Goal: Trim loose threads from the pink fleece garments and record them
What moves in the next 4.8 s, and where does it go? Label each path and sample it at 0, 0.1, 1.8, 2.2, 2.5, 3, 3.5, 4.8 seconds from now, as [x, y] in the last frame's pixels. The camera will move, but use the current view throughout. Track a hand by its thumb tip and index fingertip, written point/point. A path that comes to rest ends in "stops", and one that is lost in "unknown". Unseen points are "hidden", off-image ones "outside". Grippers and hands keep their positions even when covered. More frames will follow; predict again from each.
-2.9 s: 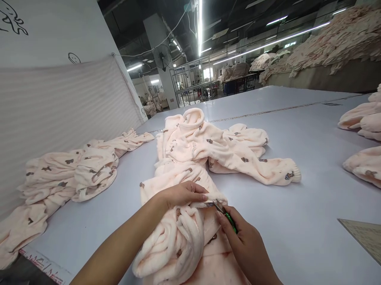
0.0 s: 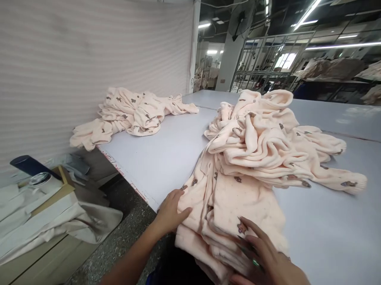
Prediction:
green-handled thread snips: hidden [241, 244] [356, 194] [332, 218] [331, 221] [338, 221] [303, 270] [235, 252]
bunch of pink fleece garments: [238, 190] [238, 192] [271, 180] [260, 193] [259, 194] [264, 193] [264, 204] [244, 194]
left hand: [189, 208]/[185, 192] [191, 214]/[189, 196] [218, 177]/[224, 188] [204, 217]/[199, 195] outside/[237, 241] [213, 185]/[218, 188] [252, 264]/[259, 270] [194, 237]/[198, 222]

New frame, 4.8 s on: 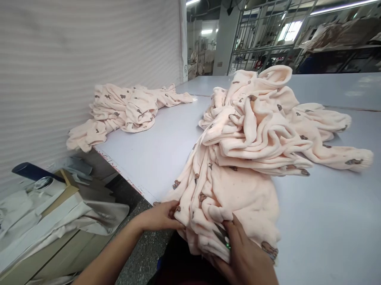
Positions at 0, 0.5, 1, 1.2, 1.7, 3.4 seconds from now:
green-handled thread snips: [226, 238] [232, 219] [238, 199] [240, 193] [242, 207] hidden
bunch of pink fleece garments: [235, 182] [239, 182] [236, 174] [234, 167] [242, 172] [241, 175]
left hand: [184, 228]/[190, 213] [225, 240]/[226, 194] [240, 249]/[242, 229] [196, 215]/[204, 214] [223, 211]/[216, 207] [205, 194]/[198, 194]

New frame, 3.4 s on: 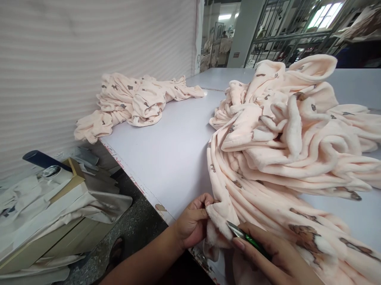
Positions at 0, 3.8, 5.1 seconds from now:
green-handled thread snips: hidden [307, 258] [273, 273]
bunch of pink fleece garments: [265, 194] [263, 195] [269, 203]
left hand: [216, 211]/[206, 208] [174, 201]/[183, 200] [230, 239]/[231, 229]

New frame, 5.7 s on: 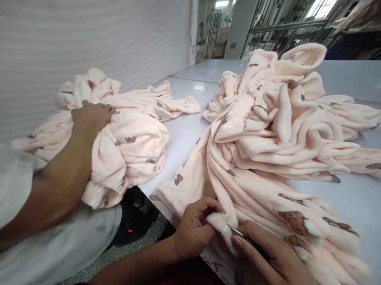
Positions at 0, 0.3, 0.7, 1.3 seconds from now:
green-handled thread snips: [248, 241] [273, 238] [255, 230] [254, 228]
left hand: [219, 226]/[222, 215] [233, 219]/[230, 216] [223, 194]/[225, 212] [230, 199]/[229, 220]
right hand: [236, 240]/[243, 255] [250, 228]/[249, 220] [247, 235]/[242, 225] [245, 231]/[245, 236]

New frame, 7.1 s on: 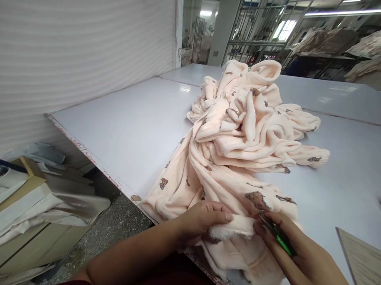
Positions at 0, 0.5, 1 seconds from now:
green-handled thread snips: [280, 237] [271, 231] [262, 224]
bunch of pink fleece garments: [232, 176] [228, 177] [224, 176]
left hand: [235, 217]/[231, 223] [233, 217]/[232, 234] [223, 248]/[228, 246]

